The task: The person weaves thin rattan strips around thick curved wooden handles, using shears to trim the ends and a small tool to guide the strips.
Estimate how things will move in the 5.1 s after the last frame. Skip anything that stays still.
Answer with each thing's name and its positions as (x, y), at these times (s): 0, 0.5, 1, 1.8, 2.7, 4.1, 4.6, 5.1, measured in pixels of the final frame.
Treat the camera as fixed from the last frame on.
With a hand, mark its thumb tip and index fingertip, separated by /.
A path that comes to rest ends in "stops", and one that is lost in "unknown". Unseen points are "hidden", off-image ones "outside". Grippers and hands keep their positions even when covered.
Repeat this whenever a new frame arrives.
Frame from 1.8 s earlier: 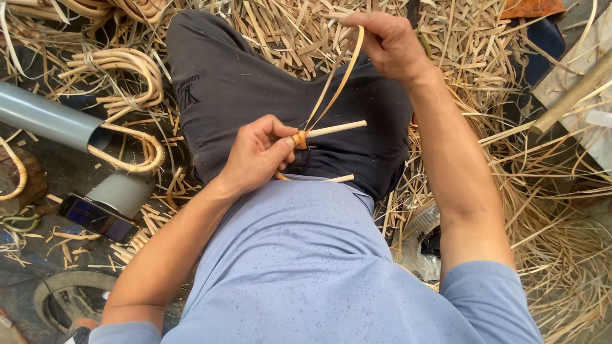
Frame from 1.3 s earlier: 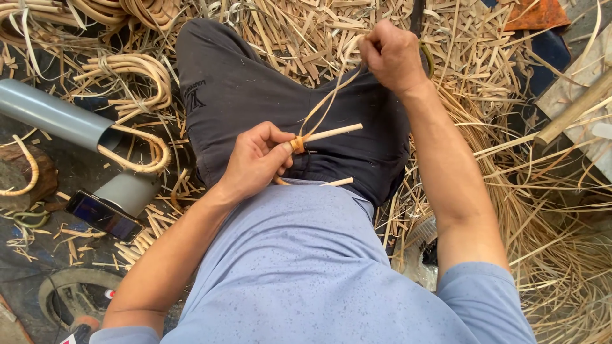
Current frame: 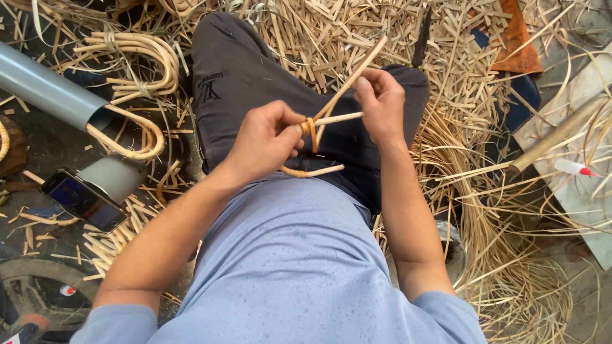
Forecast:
U-shaped rattan handle: (298, 139) (296, 130) (325, 128) (296, 129) (304, 138) (337, 99) (305, 122) (303, 123)
thin rattan binding strip: (346, 88) (394, 94) (396, 108) (248, 142) (227, 164) (159, 258) (309, 120) (304, 123)
left hand: (300, 125)/(303, 123) (329, 110)/(330, 109) (345, 115)/(342, 115) (335, 102)/(336, 102) (334, 98)/(341, 97) (317, 105)/(342, 92) (298, 130)/(311, 118) (294, 129)/(304, 119)
right hand: (361, 81)/(358, 76) (371, 122)/(365, 127) (308, 127)/(305, 133) (155, 336)/(136, 319) (356, 97)/(355, 108) (340, 106)/(346, 93) (320, 123)/(319, 140) (310, 129)/(311, 143)

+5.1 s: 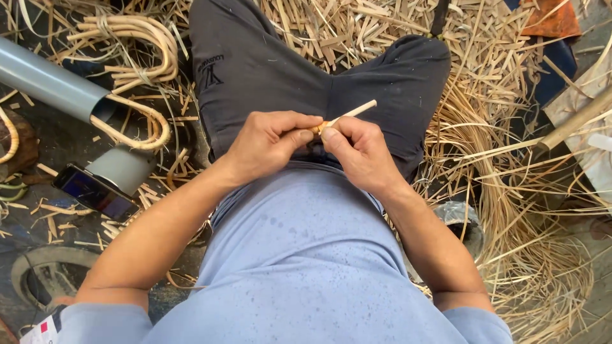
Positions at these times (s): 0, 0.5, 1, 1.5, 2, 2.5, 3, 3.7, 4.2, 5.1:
U-shaped rattan handle: (319, 128) (310, 134) (309, 114) (305, 113) (355, 111) (358, 151) (315, 206) (323, 202) (330, 199) (334, 208)
thin rattan binding strip: (320, 128) (317, 117) (311, 106) (307, 107) (350, 89) (337, 192) (304, 185) (362, 204) (384, 210) (327, 222)
left hand: (310, 135)/(320, 124) (310, 118)/(317, 111) (304, 111)/(304, 103) (304, 111)/(303, 106) (341, 132)/(334, 120) (313, 173)/(346, 169) (292, 217)/(298, 211) (288, 214)/(298, 213) (283, 213)/(291, 208) (315, 233)/(304, 216)
right hand: (327, 134)/(327, 148) (324, 104)/(331, 117) (313, 110)/(318, 117) (311, 115)/(311, 114) (359, 128)/(350, 114) (346, 156)/(344, 155) (314, 219)/(314, 190) (394, 199)/(408, 205) (448, 170)/(454, 149) (336, 224)/(368, 224)

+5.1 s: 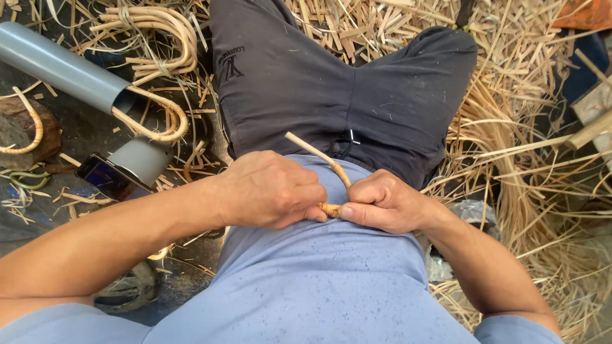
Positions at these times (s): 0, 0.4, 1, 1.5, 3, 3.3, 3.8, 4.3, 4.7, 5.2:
U-shaped rattan handle: (339, 196) (341, 160) (351, 145) (322, 119) (315, 141) (314, 127) (324, 104) (332, 75) (309, 49) (324, 43)
thin rattan binding strip: (332, 210) (345, 166) (357, 137) (317, 117) (313, 143) (372, 164) (385, 151) (404, 100) (397, 90) (325, 50)
yellow-handled shears: (464, 16) (464, 16) (464, 16) (464, 16) (464, 16) (464, 16) (464, 16) (468, 18) (519, 103) (368, 116)
left hand: (319, 221)/(308, 202) (325, 163)/(304, 123) (355, 158)/(345, 134) (305, 91)/(314, 94) (312, 123)/(321, 119) (301, 96)/(308, 93) (305, 72)/(308, 61) (295, 62)/(289, 45) (277, 46)/(270, 34) (305, 57)/(299, 46)
right hand: (342, 212)/(375, 213) (354, 164)/(344, 166) (366, 147)/(349, 146) (320, 133)/(325, 131) (322, 148)/(334, 148) (465, 84)/(458, 90) (437, 98)/(435, 96) (461, 60)/(473, 43) (475, 122)/(497, 105) (350, 147)/(377, 111)

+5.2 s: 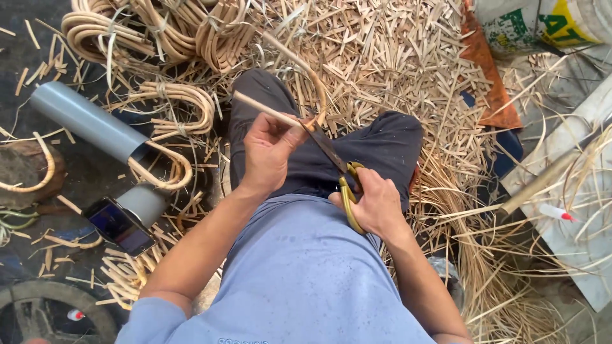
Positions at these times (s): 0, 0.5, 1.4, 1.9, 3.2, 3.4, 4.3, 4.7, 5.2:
U-shaped rattan handle: (311, 119) (331, 123) (194, 181) (211, 188) hidden hidden hidden hidden hidden
thin rattan binding strip: (312, 124) hidden hidden hidden hidden (393, 77) (526, 121) (557, 193) outside
yellow-handled shears: (344, 174) (341, 165) (347, 128) (341, 118) stops
left hand: (297, 128)/(293, 121) (305, 129)/(303, 123) (158, 181)/(159, 175) (174, 193)/(178, 187) (251, 168)/(244, 155) (256, 146)/(249, 133) (293, 128)/(287, 106) (286, 133)/(272, 104) (285, 120)/(272, 98)
right hand: (331, 198)/(351, 171) (325, 186)/(353, 172) (345, 129)/(356, 127) (328, 117)/(337, 102) (372, 86)/(373, 83) (392, 77)/(396, 71) outside/(604, 202) (581, 192)/(574, 189) outside

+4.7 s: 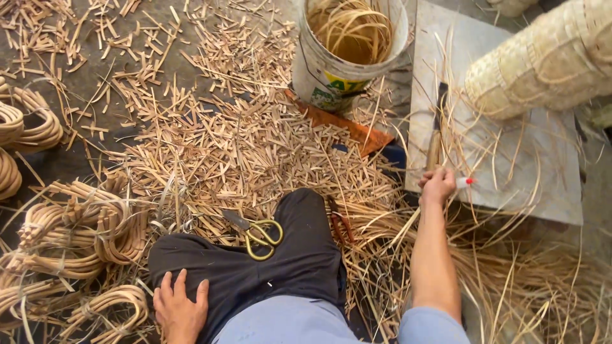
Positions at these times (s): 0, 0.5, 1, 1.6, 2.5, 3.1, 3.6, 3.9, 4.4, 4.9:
thin rattan binding strip: (432, 172) (475, 124) hidden hidden hidden hidden hidden hidden hidden hidden
long yellowish soaked rattan strips: hidden hidden hidden (352, 29) outside (326, 207) (295, 259) (278, 193) (259, 252) (347, 209)
left hand: (207, 283)/(184, 270) (203, 273)/(182, 265) (205, 274)/(184, 268) (210, 274)/(188, 269) (206, 256)/(194, 252) (243, 297)/(241, 290) (175, 259)/(162, 247) (262, 245)/(266, 244) (142, 321)/(140, 311) (181, 231)/(162, 222)
right hand: (442, 161)/(438, 162) (502, 106)/(494, 103) (447, 133)/(449, 137) (330, 45)/(335, 48) outside (353, 187)/(336, 183) (314, 214)/(309, 216) (248, 317)/(243, 310) (378, 170)/(367, 168) (466, 188)/(460, 183)

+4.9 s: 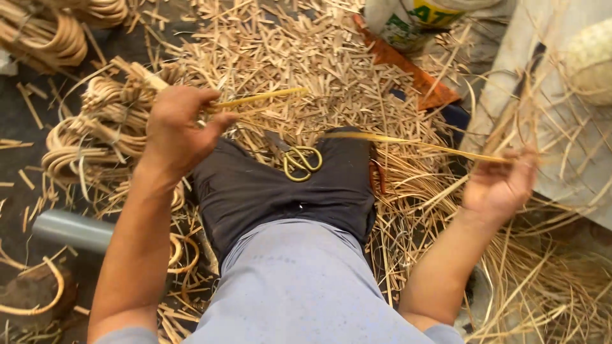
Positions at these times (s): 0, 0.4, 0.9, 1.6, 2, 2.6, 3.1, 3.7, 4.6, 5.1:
long yellowish soaked rattan strips: (402, 141) (359, 145) (299, 176) (349, 169) (419, 89) (270, 153) (256, 179) (272, 153) (240, 138) (344, 45)
left hand: (230, 115)/(215, 99) (197, 158)/(190, 146) (270, 196)/(270, 187) (271, 186)/(270, 174) (193, 188)/(185, 185) (254, 186)/(250, 169) (216, 151)/(215, 144) (252, 150)/(250, 142) (243, 148)/(244, 141) unknown
right hand: (535, 159)/(530, 152) (523, 168)/(518, 173) (329, 137)/(318, 131) (452, 141)/(443, 120) (406, 146)/(409, 144) (264, 199)/(265, 191) (327, 152)/(328, 139) (386, 54)/(383, 49) (242, 151)/(241, 131) (375, 72)/(374, 59)

